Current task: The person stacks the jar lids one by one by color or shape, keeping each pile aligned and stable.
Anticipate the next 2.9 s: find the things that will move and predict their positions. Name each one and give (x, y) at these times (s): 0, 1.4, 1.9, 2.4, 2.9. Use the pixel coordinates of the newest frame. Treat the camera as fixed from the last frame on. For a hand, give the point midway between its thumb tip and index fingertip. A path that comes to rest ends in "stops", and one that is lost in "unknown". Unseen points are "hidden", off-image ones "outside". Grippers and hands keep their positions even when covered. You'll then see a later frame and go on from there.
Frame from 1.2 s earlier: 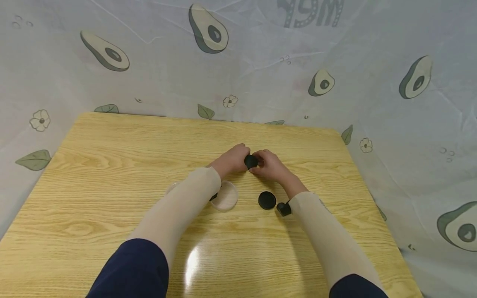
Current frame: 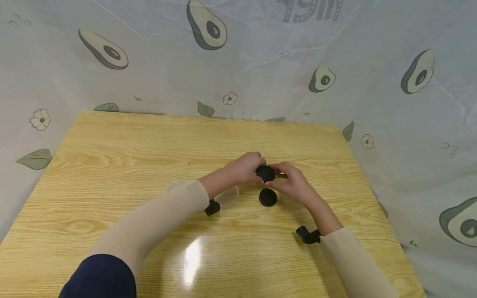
small black jar lid: (265, 173) (270, 196) stops
left hand: (268, 176) (272, 198) stops
right hand: (271, 176) (275, 198) stops

